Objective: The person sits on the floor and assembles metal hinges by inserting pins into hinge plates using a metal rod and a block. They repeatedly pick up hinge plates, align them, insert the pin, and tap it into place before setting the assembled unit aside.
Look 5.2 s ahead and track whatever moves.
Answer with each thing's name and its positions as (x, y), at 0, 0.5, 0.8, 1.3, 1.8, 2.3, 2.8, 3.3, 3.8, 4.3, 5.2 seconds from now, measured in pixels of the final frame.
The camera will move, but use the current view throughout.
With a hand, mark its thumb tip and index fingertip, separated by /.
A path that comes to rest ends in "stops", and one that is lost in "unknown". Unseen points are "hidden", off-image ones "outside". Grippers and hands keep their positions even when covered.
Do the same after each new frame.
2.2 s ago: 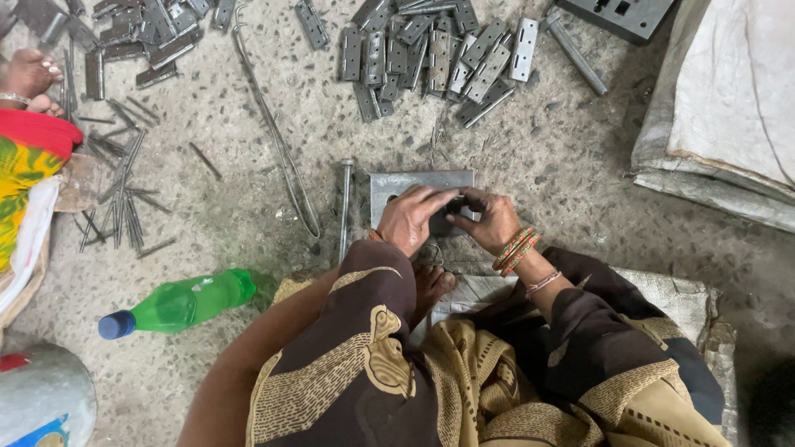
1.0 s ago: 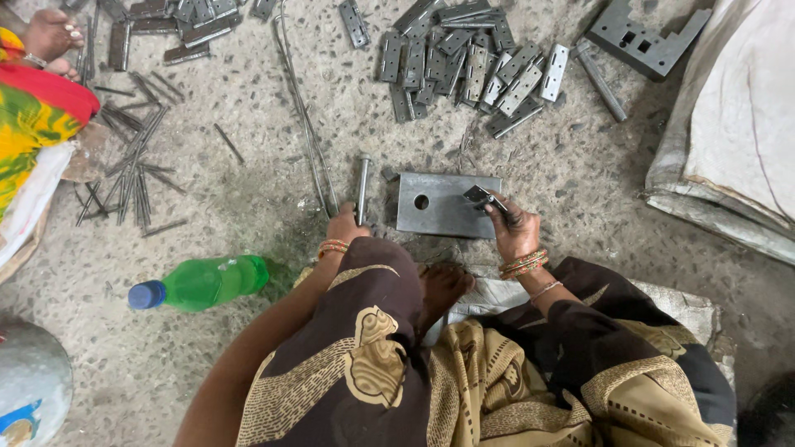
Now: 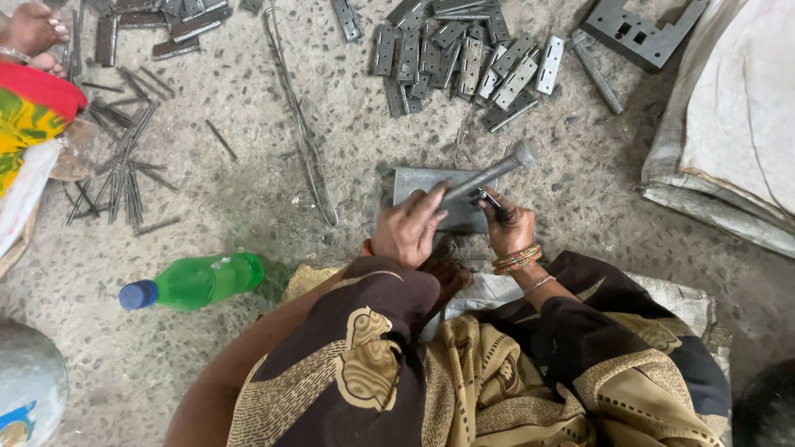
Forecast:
long steel bolt: (478, 180) (462, 182) (474, 183) (406, 183) (362, 189) (371, 192) stops
steel hinge: (488, 201) (486, 198) (487, 200) (479, 198) (490, 190) (560, 182) (537, 201) (533, 183) stops
left hand: (441, 207)/(448, 183) (443, 211)/(444, 188) (440, 217)/(445, 189) (409, 221)/(409, 205) (463, 279)/(461, 274) (459, 284)/(460, 274) (449, 291)/(461, 275) (465, 275)/(464, 269) (405, 242)/(402, 232) (432, 167)/(433, 148) (469, 142)/(461, 111)
right hand: (483, 203)/(484, 188) (484, 202)/(486, 186) (481, 204)/(482, 190) (479, 203)/(480, 187) (495, 190)/(497, 181) (563, 167)/(565, 167) (529, 184)/(542, 181) (557, 169)/(558, 158) (582, 191)/(577, 179) (523, 186)/(522, 175) (506, 187)/(500, 177)

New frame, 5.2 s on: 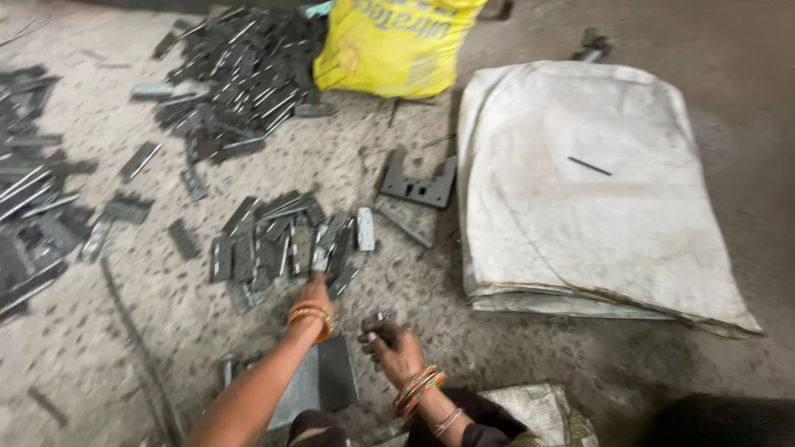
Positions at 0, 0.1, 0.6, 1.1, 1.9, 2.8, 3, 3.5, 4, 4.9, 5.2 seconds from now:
steel hinge: (342, 281) (340, 286) (288, 303) (299, 338) (358, 391) (402, 363) (405, 356) (389, 327) (348, 368) (306, 357) (290, 343)
left hand: (338, 299)/(323, 275) (338, 301)/(331, 282) (299, 313)/(294, 304) (313, 350)/(302, 340) (376, 379)/(370, 367) outside outside (325, 293)/(325, 280) (370, 306)/(372, 300) (332, 313)/(336, 315) (309, 316)/(319, 322)
right hand: (371, 336)/(365, 328) (370, 337)/(363, 330) (368, 342)/(362, 337) (370, 341)/(366, 332) (399, 339)/(399, 336) (442, 310)/(442, 305) (447, 301)/(443, 298) (441, 272)/(438, 260) (400, 295)/(404, 292) (367, 306)/(365, 277) (369, 299)/(358, 274)

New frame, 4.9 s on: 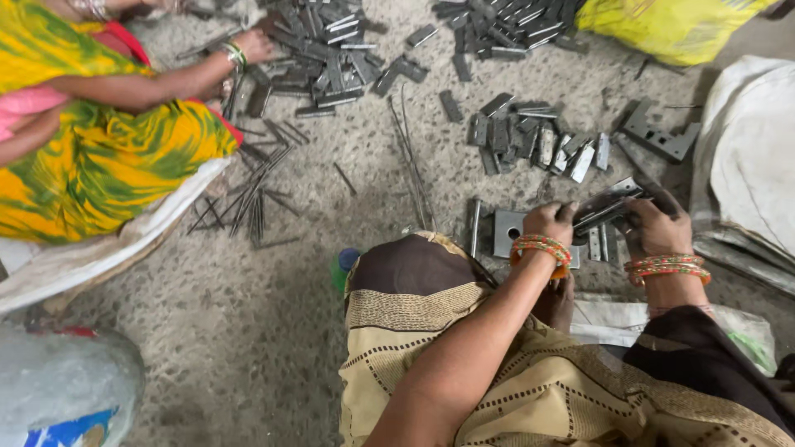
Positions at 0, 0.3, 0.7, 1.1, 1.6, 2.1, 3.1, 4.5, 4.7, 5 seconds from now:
long steel bolt: (475, 228) (475, 228) (475, 228) (475, 228) (475, 228) (475, 228) (475, 228) (540, 235) (535, 220) (582, 192)
steel hinge: (606, 206) (601, 199) (587, 204) (550, 214) (553, 239) (564, 247) (580, 245) (551, 246) (551, 241) (554, 229)
left hand: (578, 201)/(568, 208) (570, 193)/(567, 204) (564, 188)/(553, 201) (532, 190)/(519, 200) (567, 237)/(546, 228) (552, 247)/(541, 245) (485, 223)/(485, 221) (509, 259)/(510, 239) (512, 247)/(511, 228) (545, 233)/(545, 207)
right hand: (634, 200)/(637, 178) (627, 198)/(620, 177) (614, 192)/(614, 189) (563, 227)/(562, 215) (550, 247)/(547, 241) (580, 241)/(571, 242) (586, 241)/(587, 234) (547, 245)/(549, 231) (548, 242)/(549, 228) (551, 229)/(553, 216)

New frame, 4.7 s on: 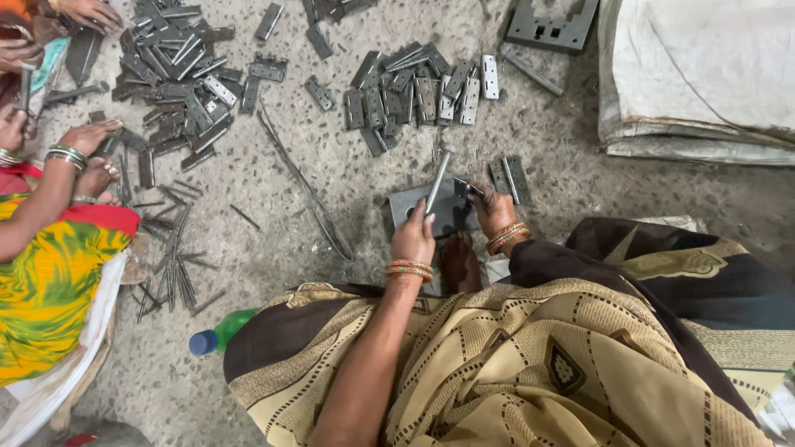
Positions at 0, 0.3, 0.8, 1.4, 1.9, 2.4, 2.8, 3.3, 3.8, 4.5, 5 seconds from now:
long steel bolt: (436, 184) (437, 157) (431, 150) (442, 151) (452, 152) (447, 157) (447, 176) (447, 178) (353, 213) (359, 211) (361, 213)
steel hinge: (472, 190) (468, 178) (468, 181) (473, 180) (479, 181) (479, 181) (477, 179) (480, 180) (506, 191) (529, 171) (529, 171)
left hand: (428, 216)/(423, 196) (429, 208)/(416, 183) (426, 207)/(414, 184) (431, 205)/(422, 181) (443, 208)/(436, 185) (441, 209)/(435, 185) (443, 209)/(440, 191) (443, 210)/(439, 195) (382, 228)/(375, 226) (390, 222)/(377, 224) (392, 214)/(389, 217)
right hand: (469, 192)/(466, 178) (466, 179)/(463, 166) (469, 181)/(465, 166) (470, 179)/(469, 168) (478, 183)/(477, 170) (478, 183)/(475, 169) (478, 182)/(478, 169) (478, 181)/(478, 168) (513, 178)/(517, 170) (551, 154)/(560, 143) outside

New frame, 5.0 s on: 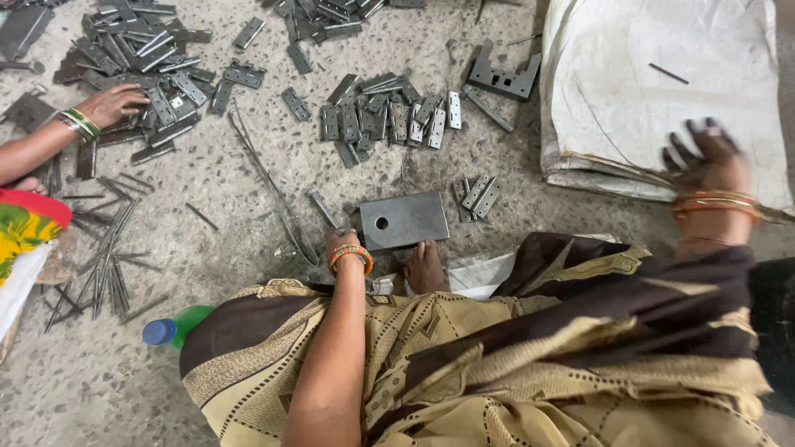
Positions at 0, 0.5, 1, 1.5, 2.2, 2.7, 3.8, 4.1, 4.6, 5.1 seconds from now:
steel hinge: hidden hidden hidden hidden hidden hidden (382, 213) (422, 227) (448, 245) (445, 248)
left hand: (353, 228)/(349, 231) (367, 220)/(367, 218) (359, 219)/(358, 217) (345, 155)/(329, 148) (348, 161)/(338, 135) (357, 192)/(351, 172) (388, 227)/(376, 221) (418, 248)/(405, 233) (446, 260)/(426, 248) (429, 249)/(425, 243)
right hand: (699, 133)/(699, 121) (736, 139)/(733, 130) (459, 196)/(456, 191) (457, 199)/(453, 193) (450, 207)/(447, 202) (441, 207)/(438, 205) (431, 224)/(426, 220) (434, 229)/(428, 227) (449, 235)/(444, 239) (448, 237)/(445, 239)

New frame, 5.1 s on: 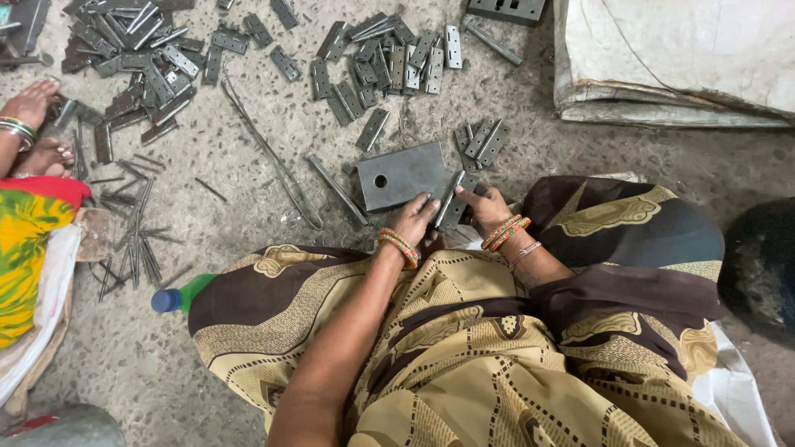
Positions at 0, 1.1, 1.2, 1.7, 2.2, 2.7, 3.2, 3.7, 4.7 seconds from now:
steel hinge: (455, 200) (493, 166) (490, 167) (482, 169) (484, 163) (481, 164) (477, 164) (471, 169) (471, 187)
steel hinge: (371, 129) (373, 129) (373, 128) (374, 131) (368, 128) (360, 119) (380, 134) (394, 166) (451, 192)
left hand: (438, 202)/(435, 196) (371, 154)/(362, 147) (368, 153)/(357, 141) (369, 153)/(357, 144) (374, 156)/(359, 147) (371, 147)/(358, 144) (383, 164)/(369, 163) (392, 187)/(375, 178) (438, 193)/(430, 189)
right hand: (457, 188)/(455, 191) (486, 153)/(487, 149) (481, 156)/(481, 153) (475, 158)/(471, 153) (478, 152)/(475, 150) (475, 153)/(472, 149) (472, 155)/(467, 151) (465, 160)/(461, 158) (448, 188)/(456, 182)

